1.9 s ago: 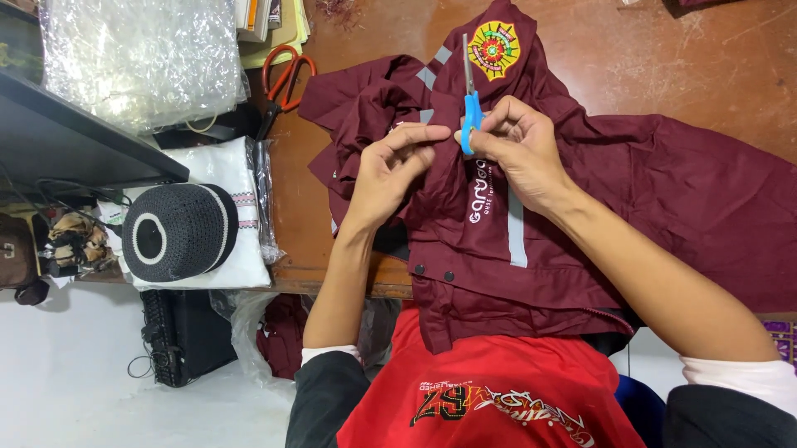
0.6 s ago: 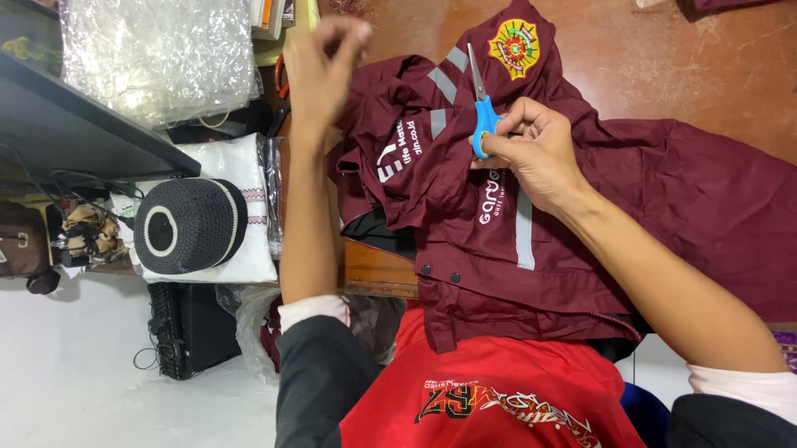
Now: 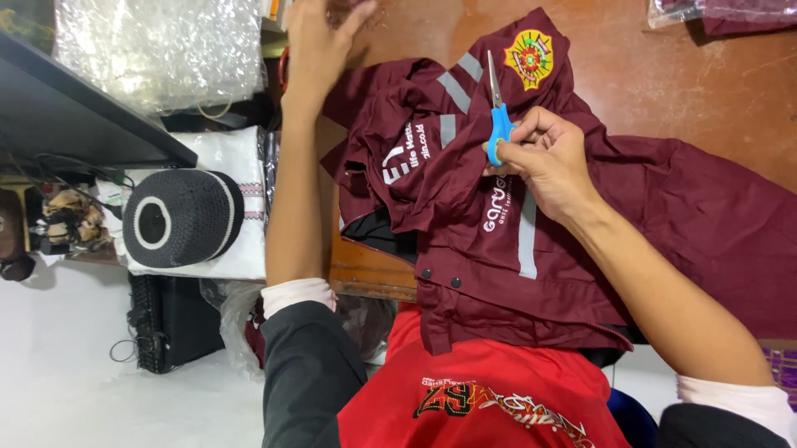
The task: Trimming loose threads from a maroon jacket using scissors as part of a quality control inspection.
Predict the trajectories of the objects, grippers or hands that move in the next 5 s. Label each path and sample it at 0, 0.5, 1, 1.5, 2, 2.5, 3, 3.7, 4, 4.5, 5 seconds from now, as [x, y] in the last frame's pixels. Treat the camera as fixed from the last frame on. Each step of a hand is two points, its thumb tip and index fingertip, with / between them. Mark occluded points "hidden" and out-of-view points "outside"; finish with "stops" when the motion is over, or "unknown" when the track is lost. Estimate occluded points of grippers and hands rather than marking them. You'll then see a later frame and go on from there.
blue-handled scissors: [499, 113] [671, 31] [715, 122] [723, 144] stops
maroon jacket: [554, 218] [554, 218] [554, 224] [559, 221] [552, 209] [552, 209] [529, 211] [502, 231] [511, 238] [506, 223] [511, 223]
left hand: [364, 10]/outside [437, 216]/[421, 174] [380, 188]/[383, 183] [410, 215]/[401, 203] [366, 219]/[384, 193] [463, 267]/[496, 257] [414, 258]/[437, 251] [430, 305]/[430, 269] [514, 259]/[484, 242] [435, 210]/[431, 208] [492, 241]/[487, 211]
right hand: [491, 147]/[520, 146] [662, 54]/[685, 51] [723, 149]/[743, 139] [596, 247]/[619, 215] [574, 340]/[594, 257] [577, 355]/[586, 306] [733, 345]/[739, 296] [783, 382]/[758, 326] [595, 394]/[612, 322] [514, 281]/[515, 231] [513, 283]/[512, 234]

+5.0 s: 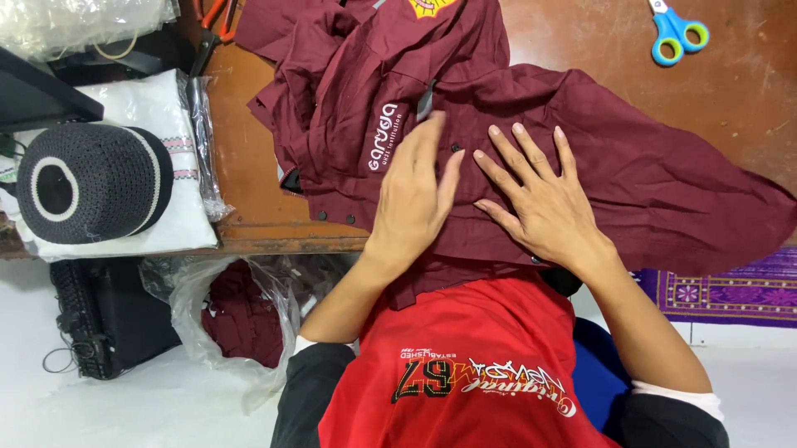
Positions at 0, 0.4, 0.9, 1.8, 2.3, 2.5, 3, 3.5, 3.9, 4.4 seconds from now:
left hand: [455, 153]/[447, 118] [411, 144]/[423, 109] [416, 141]/[418, 123] [441, 155]/[441, 128] [453, 161]/[458, 146] [452, 161]/[458, 146] [458, 158]/[450, 164] [441, 149]/[446, 151] [451, 168]/[446, 170] [446, 168]/[442, 169]
right hand: [478, 204]/[474, 151] [483, 187]/[449, 144] [472, 132]/[454, 133] [503, 158]/[500, 153] [495, 159]/[488, 150] [497, 156]/[489, 149] [495, 158]/[491, 153] [496, 156]/[491, 151] [493, 155]/[489, 151] [491, 150]/[488, 147]

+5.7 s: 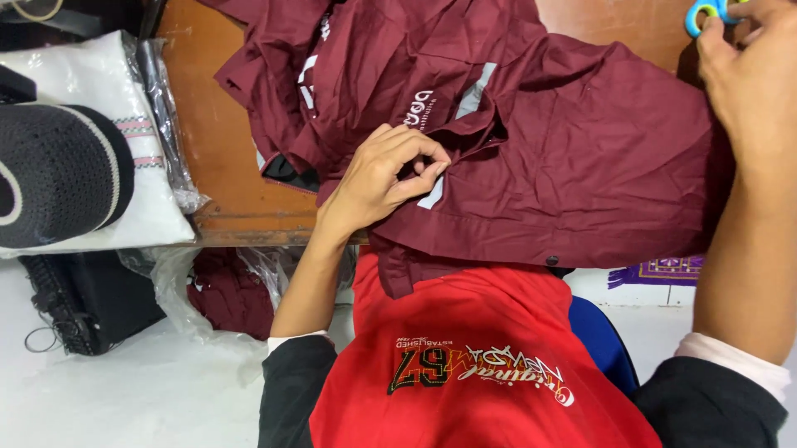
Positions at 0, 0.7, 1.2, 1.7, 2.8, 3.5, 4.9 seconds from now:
blue-handled scissors: [712, 10] [491, 197] [498, 205] [501, 210] [489, 213] [484, 219] [500, 187]
right hand: [709, 16]/[722, 22] [494, 237]/[494, 237] [500, 245]/[501, 247] [504, 253]/[509, 246] [499, 233]/[490, 259] [494, 242]/[483, 267] [526, 217]/[551, 195]

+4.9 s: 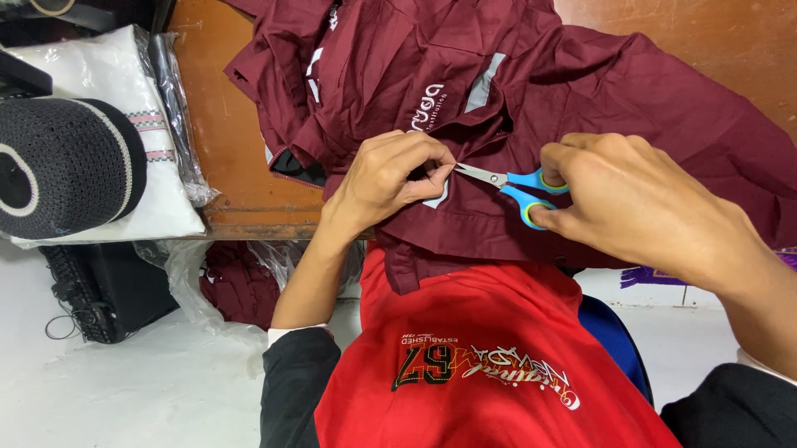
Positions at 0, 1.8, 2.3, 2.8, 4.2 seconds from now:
blue-handled scissors: [511, 184] outside outside outside outside
maroon jacket: [493, 139] [514, 121] [514, 121] [515, 133] [497, 134]
right hand: [536, 215]/[563, 193] [593, 13]/[614, 9] outside [628, 29]/outside [457, 224]/[447, 158]

